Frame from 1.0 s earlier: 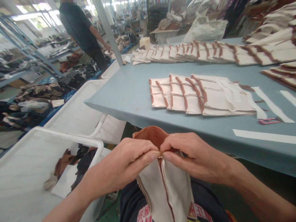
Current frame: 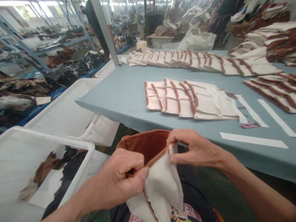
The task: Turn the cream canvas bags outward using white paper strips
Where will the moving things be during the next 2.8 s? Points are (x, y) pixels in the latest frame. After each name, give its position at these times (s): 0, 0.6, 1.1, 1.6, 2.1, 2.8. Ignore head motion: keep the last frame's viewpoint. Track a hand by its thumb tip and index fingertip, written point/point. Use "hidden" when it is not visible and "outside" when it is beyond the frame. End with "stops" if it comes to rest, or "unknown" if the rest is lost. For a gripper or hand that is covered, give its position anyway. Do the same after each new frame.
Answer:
cream canvas bag with brown lining: (156, 179) (162, 180) (164, 171) (160, 171) (159, 171) (161, 162)
left hand: (143, 164)/(128, 177) (139, 145)/(147, 153) (155, 145)/(156, 154) (153, 147)/(152, 159) (153, 145)/(152, 161) (151, 136)/(148, 151)
right hand: (167, 160)/(171, 152) (159, 154)/(172, 158) (158, 145)/(166, 147) (157, 151)/(165, 153) (158, 147)/(166, 153) (147, 127)/(149, 129)

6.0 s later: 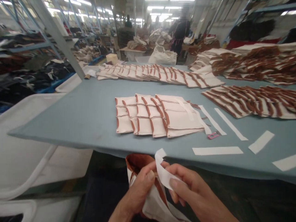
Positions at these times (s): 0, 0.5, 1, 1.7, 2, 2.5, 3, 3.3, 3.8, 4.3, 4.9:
cream canvas bag with brown lining: (153, 194) outside outside outside outside outside outside outside outside outside outside
white paper strip: (164, 173) (124, 218) hidden hidden outside outside outside outside outside hidden hidden
left hand: (155, 173)/(168, 171) (138, 207)/(146, 186) (127, 216)/(127, 217) outside outside/(110, 220) outside outside (113, 216)/outside (112, 221)/(114, 220) outside outside
right hand: (166, 177)/(166, 185) (162, 215)/outside (155, 195)/(155, 177) (114, 208)/outside (125, 206)/(130, 216) outside outside (120, 216)/outside (115, 207)/(126, 218) outside outside

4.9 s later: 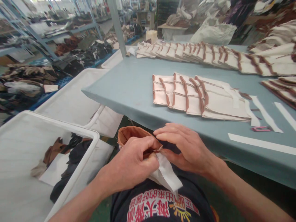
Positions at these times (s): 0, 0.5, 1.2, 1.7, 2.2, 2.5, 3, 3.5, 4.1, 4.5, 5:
cream canvas bag with brown lining: (152, 162) (162, 167) (161, 164) (164, 163) (162, 166) (161, 166) (164, 170) (158, 179) (158, 178) (151, 148) (113, 132)
white paper strip: (168, 171) (182, 196) (179, 173) (177, 173) (172, 173) (172, 172) (172, 183) hidden (172, 208) (135, 147) (118, 120)
left hand: (151, 159)/(155, 163) (150, 164)/(156, 168) (148, 151)/(158, 156) (160, 148)/(163, 152) (155, 153)/(155, 161) (154, 157)/(159, 159) (162, 163)/(154, 169) (167, 177)/(147, 177) (157, 161)/(144, 179) (163, 171)/(145, 176) (96, 101)/(92, 117)
right hand: (162, 147)/(157, 141) (167, 156)/(175, 165) (167, 159)/(171, 159) (171, 152)/(177, 155) (166, 152)/(170, 158) (171, 157)/(170, 164) (172, 161)/(171, 171) (168, 173)/(169, 176) (166, 166)/(165, 175) unknown

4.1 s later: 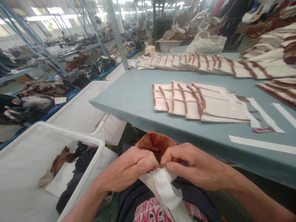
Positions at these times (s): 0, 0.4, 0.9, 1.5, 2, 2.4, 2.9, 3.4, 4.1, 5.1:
cream canvas bag with brown lining: (158, 174) (152, 150) (118, 137) (94, 83) hidden hidden hidden hidden hidden hidden
white paper strip: (166, 188) (137, 147) (122, 125) (90, 68) hidden hidden hidden hidden hidden hidden
cream canvas bag with brown lining: (161, 98) (161, 98) (161, 98) (161, 98) (156, 95) (148, 114) (151, 129) (164, 150) (156, 153) (168, 153)
left hand: (156, 158)/(146, 177) (164, 171)/(148, 177) (103, 110)/(99, 123) (126, 89)/(122, 91) (151, 96)/(151, 97) (137, 113)/(136, 114) (139, 131)/(133, 129) (153, 144)/(157, 141) (154, 152)/(155, 161) (166, 156)/(168, 163)

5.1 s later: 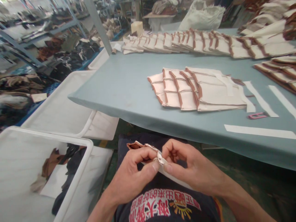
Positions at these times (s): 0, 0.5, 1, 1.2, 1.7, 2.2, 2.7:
cream canvas bag with brown lining: (161, 164) (170, 169) (173, 174) (171, 176) (164, 177) (162, 175) (164, 169)
left hand: (159, 163)/(162, 170) (165, 162)/(163, 172) (166, 159)/(166, 171) (164, 157)/(163, 171) (158, 153)/(160, 165) (157, 154)/(155, 163) (156, 152)/(157, 156)
right hand: (160, 163)/(166, 164) (165, 161)/(170, 164) (169, 164)/(169, 164) (166, 161)/(167, 164) (165, 158)/(167, 165) (165, 153)/(167, 163) (163, 150)/(166, 157)

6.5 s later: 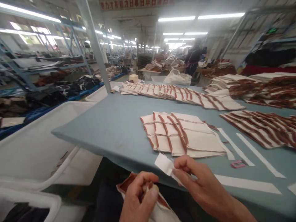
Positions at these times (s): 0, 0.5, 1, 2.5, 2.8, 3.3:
cream canvas bag with brown lining: (155, 202) outside outside outside outside outside
white paper strip: (167, 166) outside outside outside outside outside
left hand: (158, 185)/(157, 182) outside outside (144, 217)/outside outside (142, 221)/outside
right hand: (173, 167)/(175, 175) outside/(153, 221) outside outside outside outside

